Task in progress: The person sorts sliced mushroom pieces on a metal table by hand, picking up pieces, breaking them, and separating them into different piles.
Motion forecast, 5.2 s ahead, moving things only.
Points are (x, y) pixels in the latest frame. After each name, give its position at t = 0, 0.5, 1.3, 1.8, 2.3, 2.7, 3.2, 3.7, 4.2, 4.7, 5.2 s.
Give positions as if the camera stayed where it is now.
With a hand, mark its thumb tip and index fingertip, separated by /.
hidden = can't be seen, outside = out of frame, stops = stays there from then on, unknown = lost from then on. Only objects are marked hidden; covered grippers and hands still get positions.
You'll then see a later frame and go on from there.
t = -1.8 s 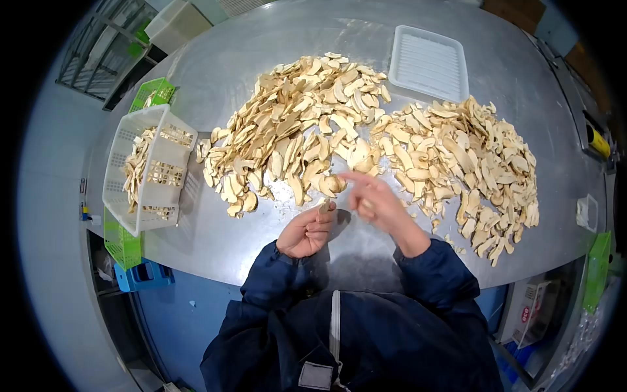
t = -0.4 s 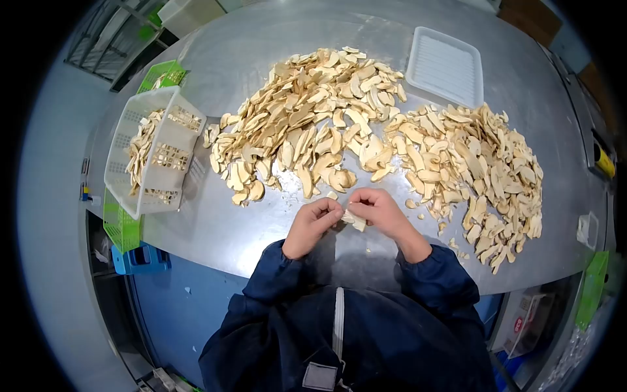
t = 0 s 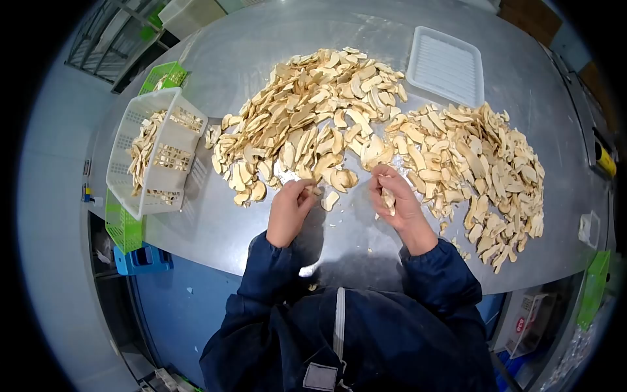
bunch of dried mushroom slices: (388, 201) (387, 199) (365, 203) (367, 213) (377, 207) (372, 210) (372, 210) (372, 210) (376, 216) (369, 214) (370, 215)
small dried mushroom piece: (312, 190) (327, 188) (342, 203) (351, 204) hidden hidden hidden hidden hidden hidden hidden
narrow dried mushroom slice: hidden hidden hidden hidden hidden (286, 157) (275, 194) (285, 186) (353, 201) hidden hidden
left hand: (313, 198)/(314, 186) (323, 188)/(322, 192) (336, 207)/(339, 200) (339, 204)/(335, 196) (327, 208)/(321, 198) (293, 158)/(281, 147) (273, 184)/(283, 185) (291, 196)/(296, 186) (342, 218)/(345, 212) (324, 169)/(320, 152) (314, 151)/(314, 150)
right hand: (384, 177)/(376, 173) (379, 178)/(373, 176) (352, 206)/(348, 204) (359, 188)/(347, 192) (365, 184)/(356, 180) (364, 188)/(356, 193) (361, 192)/(355, 194) (360, 192)/(355, 194) (360, 192)/(362, 198) (358, 195)/(349, 194) (357, 196)/(355, 198)

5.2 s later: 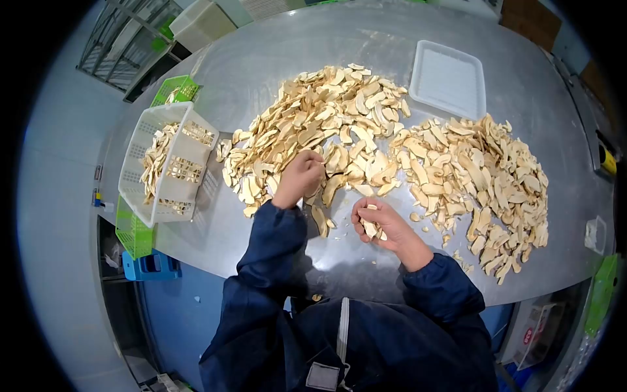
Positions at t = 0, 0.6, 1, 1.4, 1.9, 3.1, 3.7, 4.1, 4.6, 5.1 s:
bunch of dried mushroom slices: (372, 228) (374, 226) (373, 227) (374, 226) (373, 226) hidden (377, 218) (383, 211) (378, 224) (363, 234)
handful of dried mushroom slices: hidden (283, 182) (314, 161) (280, 170) (285, 185) (305, 166) (333, 206) (343, 219) (342, 230) (332, 253)
left hand: (320, 167)/(320, 166) (282, 177)/(292, 159) (322, 166)/(310, 154) (295, 168)/(292, 168) (284, 172)/(290, 168) (318, 170)/(312, 157) (344, 200)/(348, 189) (349, 207)/(360, 204) (350, 209)/(363, 216) (338, 253)/(346, 241)

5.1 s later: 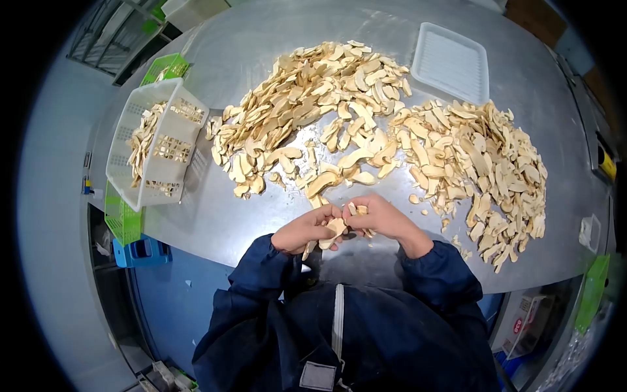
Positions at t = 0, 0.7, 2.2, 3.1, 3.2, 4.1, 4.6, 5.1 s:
bunch of dried mushroom slices: (362, 216) (373, 204) (370, 207) (371, 211) (369, 213) (396, 189) (394, 193) (369, 213)
handful of dried mushroom slices: (328, 235) hidden (305, 212) (302, 216) (303, 216) (302, 209) (302, 206) (309, 218)
broad curved mushroom slice: (321, 182) (328, 181) (336, 204) (330, 208) (331, 205) (385, 169) (382, 182) hidden
long pale mushroom slice: hidden hidden hidden hidden hidden (317, 207) (318, 191) (336, 204)
left hand: (335, 235)/(343, 222) (318, 191)/(315, 185) (319, 203)/(318, 210) (314, 191)/(315, 199) (315, 191)/(315, 200) (309, 210)/(304, 194) (316, 206)/(316, 190) (327, 210)/(330, 207)
right hand: (346, 219)/(347, 222) (359, 189)/(353, 189) (352, 199)/(352, 202) (354, 197)/(351, 199) (349, 201)/(347, 203) (402, 164)/(393, 156) (394, 167)/(388, 164) (352, 204)/(349, 203)

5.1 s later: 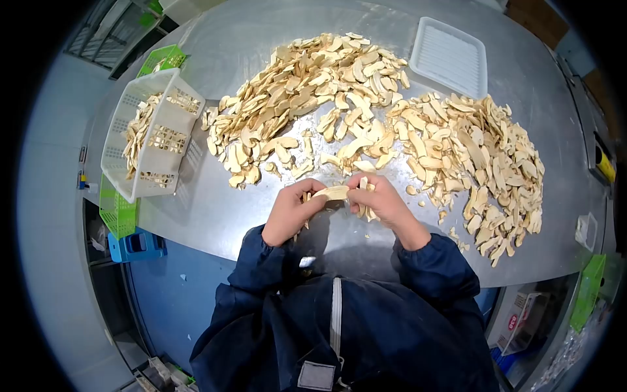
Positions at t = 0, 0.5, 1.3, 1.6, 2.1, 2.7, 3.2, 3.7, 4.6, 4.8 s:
bunch of dried mushroom slices: (366, 203) (367, 205) (364, 206) (381, 188) (312, 195) (139, 124) hidden hidden hidden hidden
handful of dried mushroom slices: (305, 208) (305, 212) (307, 210) (296, 203) (298, 217) (137, 137) hidden hidden hidden hidden
long pale mushroom slice: (333, 193) (339, 191) (336, 196) (300, 198) (284, 210) hidden hidden hidden hidden hidden
left hand: (324, 199)/(326, 197) (324, 187)/(328, 185) (327, 190)/(330, 187) (295, 174)/(304, 172) (289, 181)/(308, 163) (123, 140)/(133, 117) (261, 154)/(278, 146) (288, 176)/(302, 155) (283, 166)/(308, 164) (282, 162)/(307, 156)
right hand: (349, 193)/(346, 192) (352, 192)/(350, 191) (346, 197)/(344, 197) (385, 156)/(363, 162) (324, 141)/(309, 139) (363, 163)/(347, 157) (397, 141)/(394, 136) (345, 151)/(348, 149) (348, 139)/(346, 134) (313, 164)/(305, 157)

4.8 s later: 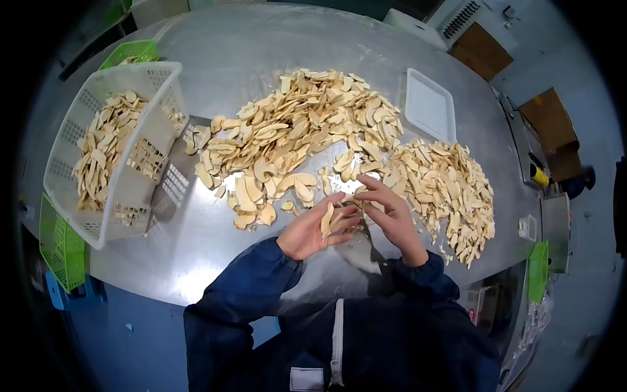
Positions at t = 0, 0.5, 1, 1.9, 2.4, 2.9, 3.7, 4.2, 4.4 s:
small bunch of pale mushroom slices: (327, 220) (319, 219) (315, 219) (319, 224) (321, 233) (331, 222) (335, 225) (338, 234) (335, 235)
left hand: (326, 202)/(346, 196) (326, 208)/(336, 199) (319, 203)/(328, 201) (325, 208)/(335, 196) (332, 219)/(341, 217) (340, 232)/(342, 219) (344, 228)/(346, 212) (350, 244)/(349, 236) (347, 241)/(344, 235)
right hand: (369, 205)/(359, 199) (383, 208)/(392, 187) (424, 181)/(433, 175) (382, 208)/(386, 205) (395, 180)/(395, 183) (348, 223)/(346, 226) (355, 223)/(353, 231) (351, 225)/(356, 243) (370, 209)/(361, 229)

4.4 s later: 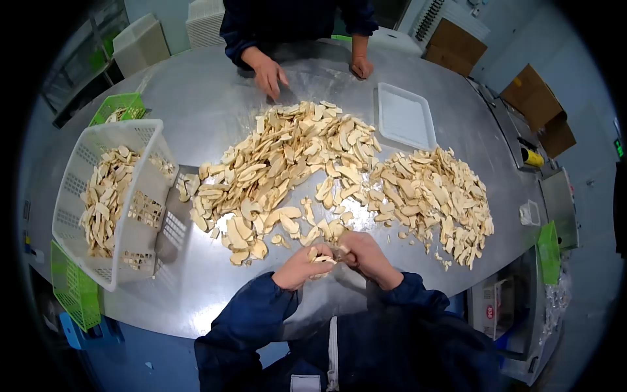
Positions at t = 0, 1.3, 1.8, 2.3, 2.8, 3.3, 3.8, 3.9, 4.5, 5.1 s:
small bunch of pale mushroom slices: (320, 261) (304, 253) (305, 254) (305, 254) (306, 254) (300, 248) (302, 250) (301, 249) (307, 249) (316, 275)
left hand: (332, 265)/(329, 260) (312, 248)/(318, 247) (314, 248)/(317, 249) (315, 247)/(318, 249) (314, 247)/(318, 249) (295, 231)/(315, 232) (296, 234)/(315, 227) (294, 232)/(312, 224) (305, 236)/(316, 231) (328, 265)/(336, 260)
right hand: (350, 232)/(345, 252) (339, 246)/(325, 233) (335, 253)/(322, 248) (335, 253)/(322, 248) (335, 253)/(321, 247) (334, 253)/(321, 248) (334, 255)/(322, 251) (334, 263)/(322, 260) (331, 282)/(316, 276) (330, 269)/(315, 246)

